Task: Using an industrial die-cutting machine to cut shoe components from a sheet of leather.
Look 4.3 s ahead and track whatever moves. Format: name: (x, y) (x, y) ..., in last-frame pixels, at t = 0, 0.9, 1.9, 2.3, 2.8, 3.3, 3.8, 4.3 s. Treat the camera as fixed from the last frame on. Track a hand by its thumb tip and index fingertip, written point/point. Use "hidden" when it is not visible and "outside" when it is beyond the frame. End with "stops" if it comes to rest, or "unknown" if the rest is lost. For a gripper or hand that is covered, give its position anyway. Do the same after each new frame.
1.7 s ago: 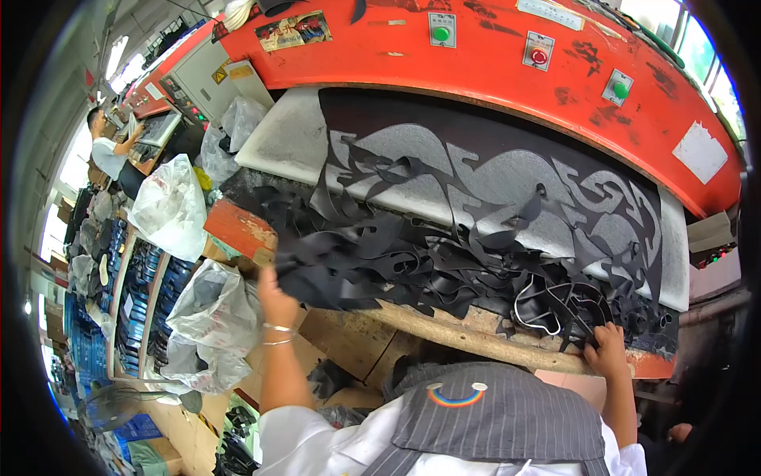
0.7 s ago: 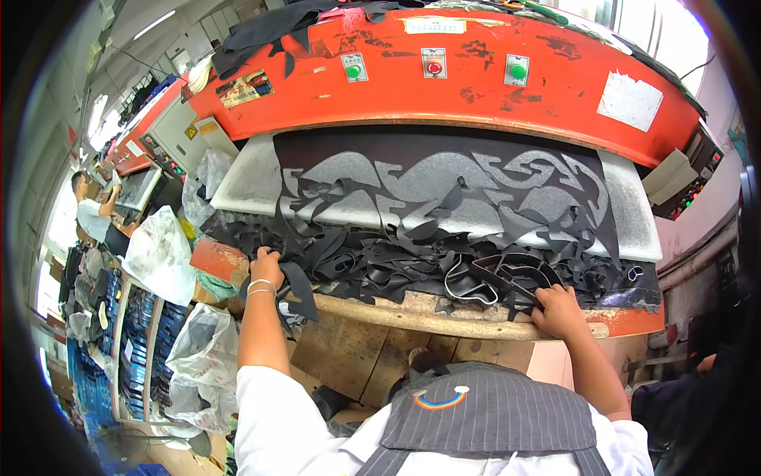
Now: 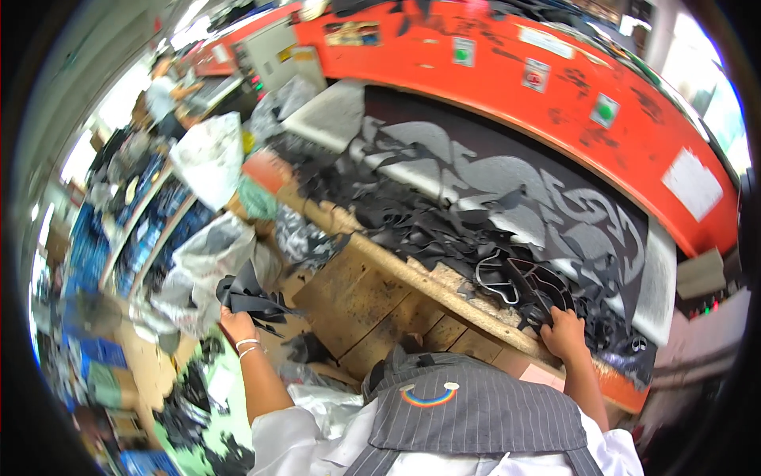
small curved metal cutting die: (636, 345) hidden (618, 317) (624, 313) (630, 313) (629, 264) stops
large black leather sheet: (499, 178) (499, 178) (499, 178) (512, 189) (533, 187) (535, 196) stops
left hand: (240, 306)/(232, 292) (251, 421)/(245, 421) (611, 259)/(614, 253) (617, 257)/(612, 249) (628, 243)/(639, 241) (622, 244)/(629, 239) (610, 223)/(613, 215) (412, 97)/(403, 89)
right hand: (547, 329)/(552, 321) (492, 319)/(497, 309) (622, 329)/(625, 313) (627, 325)/(633, 305) (634, 319)/(637, 306) (627, 272)/(635, 268) (620, 278)/(634, 270) (616, 262)/(638, 260)

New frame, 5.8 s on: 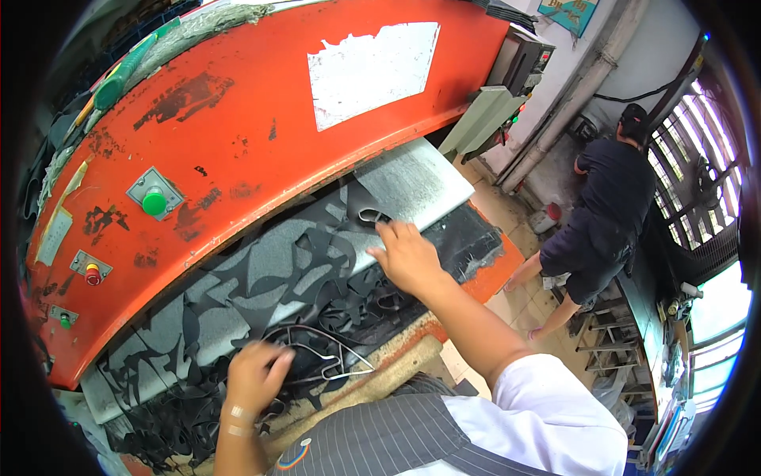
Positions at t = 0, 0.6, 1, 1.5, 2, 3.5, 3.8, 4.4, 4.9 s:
small curved metal cutting die: (373, 218) (348, 223) (357, 219) (368, 213) (361, 216) (325, 250) (341, 244) (362, 236) (349, 211)
small black leather cutouts: hidden hidden hidden hidden hidden hidden hidden (286, 450) (291, 344)
left hand: (290, 357)/(287, 356) (344, 235)/(341, 230) (345, 239)/(342, 232) (347, 231)/(341, 223) (349, 244)/(347, 231) (92, 365)/(81, 372) (120, 404)/(106, 388) (291, 443)/(289, 444) (302, 345)/(295, 329)
right hand: (369, 250)/(381, 229) (351, 217)/(365, 213) (386, 199)/(389, 196) (376, 214)/(361, 214) (367, 242)/(362, 202) (178, 291)/(182, 253) (193, 326)/(202, 310) (363, 219)/(378, 220) (344, 210)/(367, 205)

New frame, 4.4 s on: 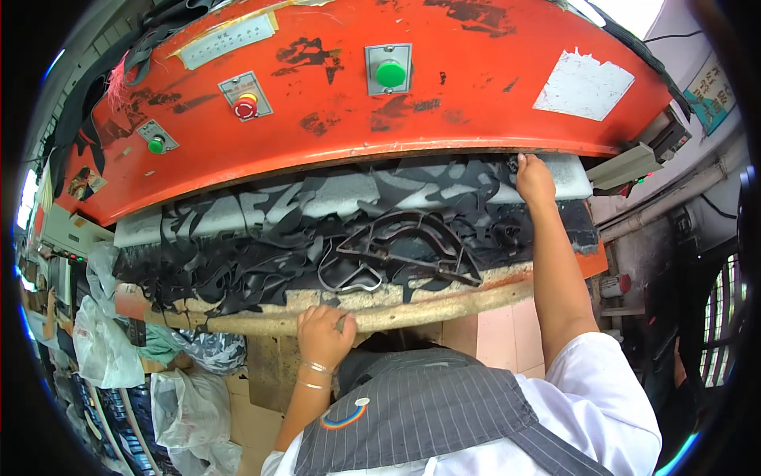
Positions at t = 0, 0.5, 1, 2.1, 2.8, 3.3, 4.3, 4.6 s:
small curved metal cutting die: (515, 164) (506, 146) (555, 164) (521, 142) (473, 120) (475, 119) hidden hidden
small black leather cutouts: (340, 324) (429, 211) hidden (356, 214) (443, 133) (446, 133) (357, 266) (323, 317)
left hand: (351, 317)/(347, 318) (441, 215)/(437, 202) (477, 200)/(473, 180) (356, 184)/(352, 182) (450, 135)/(446, 127) (452, 134)/(451, 125) (246, 224)/(243, 237) (332, 312)/(327, 311)
right hand: (520, 154)/(525, 164) (498, 147)/(514, 153) (544, 180)/(552, 167) (521, 159)/(513, 147) (474, 149)/(487, 127) (476, 147)/(488, 129) (401, 141)/(416, 133) (390, 200)/(398, 201)

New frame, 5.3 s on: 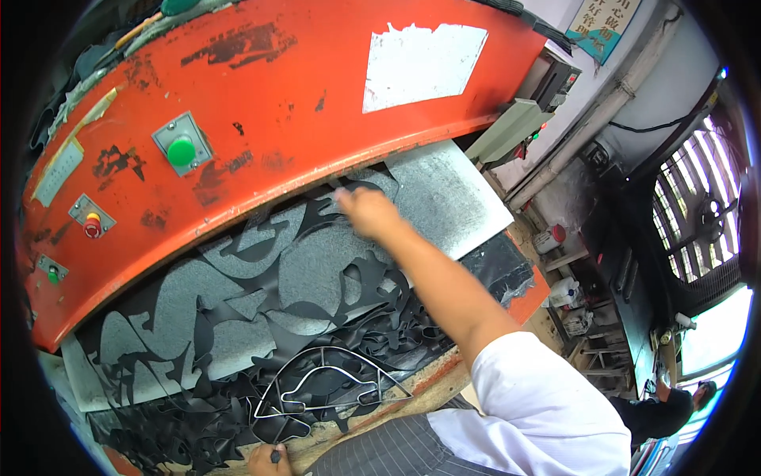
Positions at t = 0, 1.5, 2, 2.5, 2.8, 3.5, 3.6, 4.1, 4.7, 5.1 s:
small curved metal cutting die: (345, 189) hidden hidden (367, 183) (384, 193) (422, 217) (426, 222) (459, 290) (404, 357) (268, 326)
large black leather sheet: (250, 280) (250, 280) (250, 280) (229, 293) (255, 275) (248, 267) (241, 262) (247, 270) (259, 264) (256, 261)
small black leather cutouts: (276, 456) hidden (307, 469) outside (188, 420) (152, 359) (153, 378) (177, 430) hidden hidden
left hand: (282, 448)/(277, 448) (110, 359)/(110, 348) (309, 461)/(304, 464) (306, 467)/(303, 469) (186, 409)/(193, 413) (158, 361)/(152, 359) (159, 376)/(153, 372) (184, 423)/(180, 425) (96, 362)/(99, 365) (102, 341)/(101, 342)
right hand: (338, 198)/(355, 202) (234, 255)/(253, 233) (378, 269)/(387, 250) (362, 193)/(383, 186) (409, 169)/(418, 169) (410, 225)/(437, 214) (418, 232)/(443, 222) (456, 296)/(477, 285) (391, 371)/(403, 342) (250, 349)/(278, 328)

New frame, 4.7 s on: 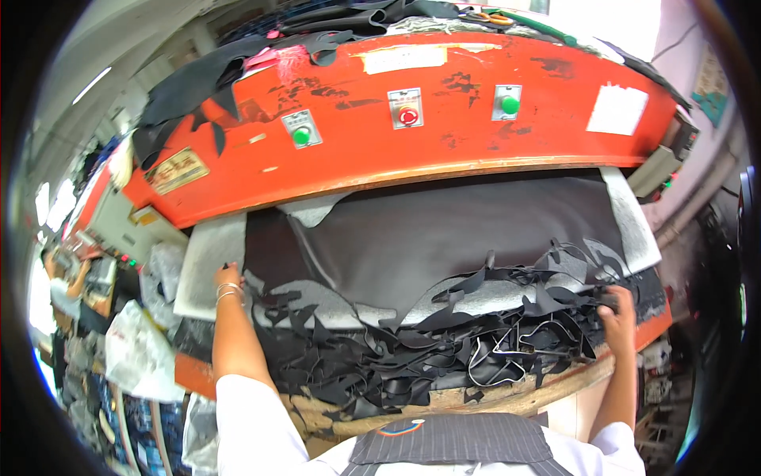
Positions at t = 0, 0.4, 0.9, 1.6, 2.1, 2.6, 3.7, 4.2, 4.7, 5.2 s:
small curved metal cutting die: (608, 302) (498, 274) (469, 321) (557, 279) (470, 362) (381, 413) (392, 403) (392, 403) (392, 403) hidden
large half-moon metal cutting die: (537, 337) (537, 337) (537, 337) (537, 337) (537, 337) (537, 337) (525, 335) (540, 335) (549, 330) (614, 400)
large black leather sheet: (428, 244) (426, 240) (424, 240) (418, 238) (418, 238) (418, 238) (418, 238) (418, 238) (380, 256) (272, 262)
small black leather cutouts: hidden hidden hidden (444, 328) (409, 375) (340, 437) hidden hidden hidden hidden
left hand: (231, 261)/(233, 265) (246, 246)/(240, 248) (223, 272)/(216, 275) (444, 333)/(443, 325) (430, 378)/(429, 357) (355, 430)/(354, 427) (255, 475)/(250, 470) (295, 407)/(281, 413) (309, 314)/(293, 288) (249, 337)/(256, 324)
right hand: (599, 311)/(609, 292) (481, 287)/(504, 278) (451, 331)/(477, 322) (547, 282)/(562, 281) (467, 378)/(480, 351) (389, 434)/(386, 421) (496, 365)/(508, 348) (543, 358)/(553, 361) (524, 338)/(536, 339) (613, 430)/(591, 398)

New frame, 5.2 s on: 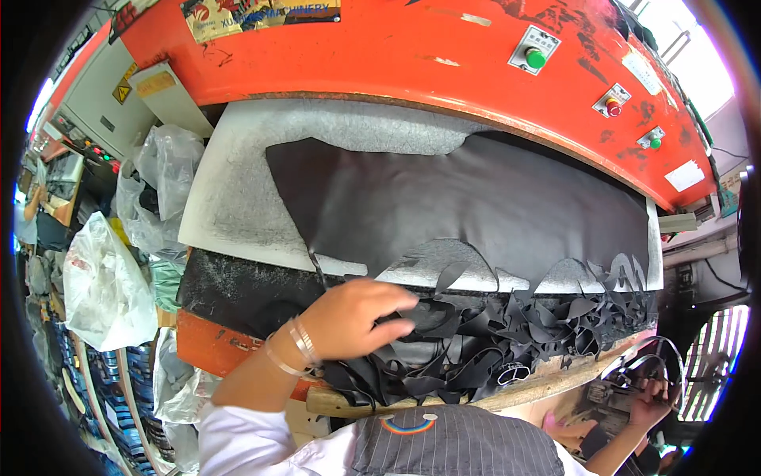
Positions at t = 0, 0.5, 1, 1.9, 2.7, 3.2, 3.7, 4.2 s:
large half-moon metal cutting die: (646, 375) (583, 244) (349, 221) (357, 213) (355, 211) (331, 186) (337, 187) (338, 187)
large black leather sheet: (464, 208) (435, 207) (452, 200) stops
left hand: (407, 330)/(411, 304) (322, 228)/(311, 193) (309, 252)/(298, 227) (289, 203)/(286, 168) (289, 203)/(282, 169) (285, 201)/(281, 173) (310, 233)/(298, 200) (308, 237)/(291, 202)
right hand: (675, 387)/(665, 367) (559, 314)/(569, 279) (396, 266)/(376, 230) (409, 243)/(429, 215) (406, 241)/(427, 214) (364, 228)/(388, 208) (395, 235)/(406, 214) (413, 227)/(411, 195)

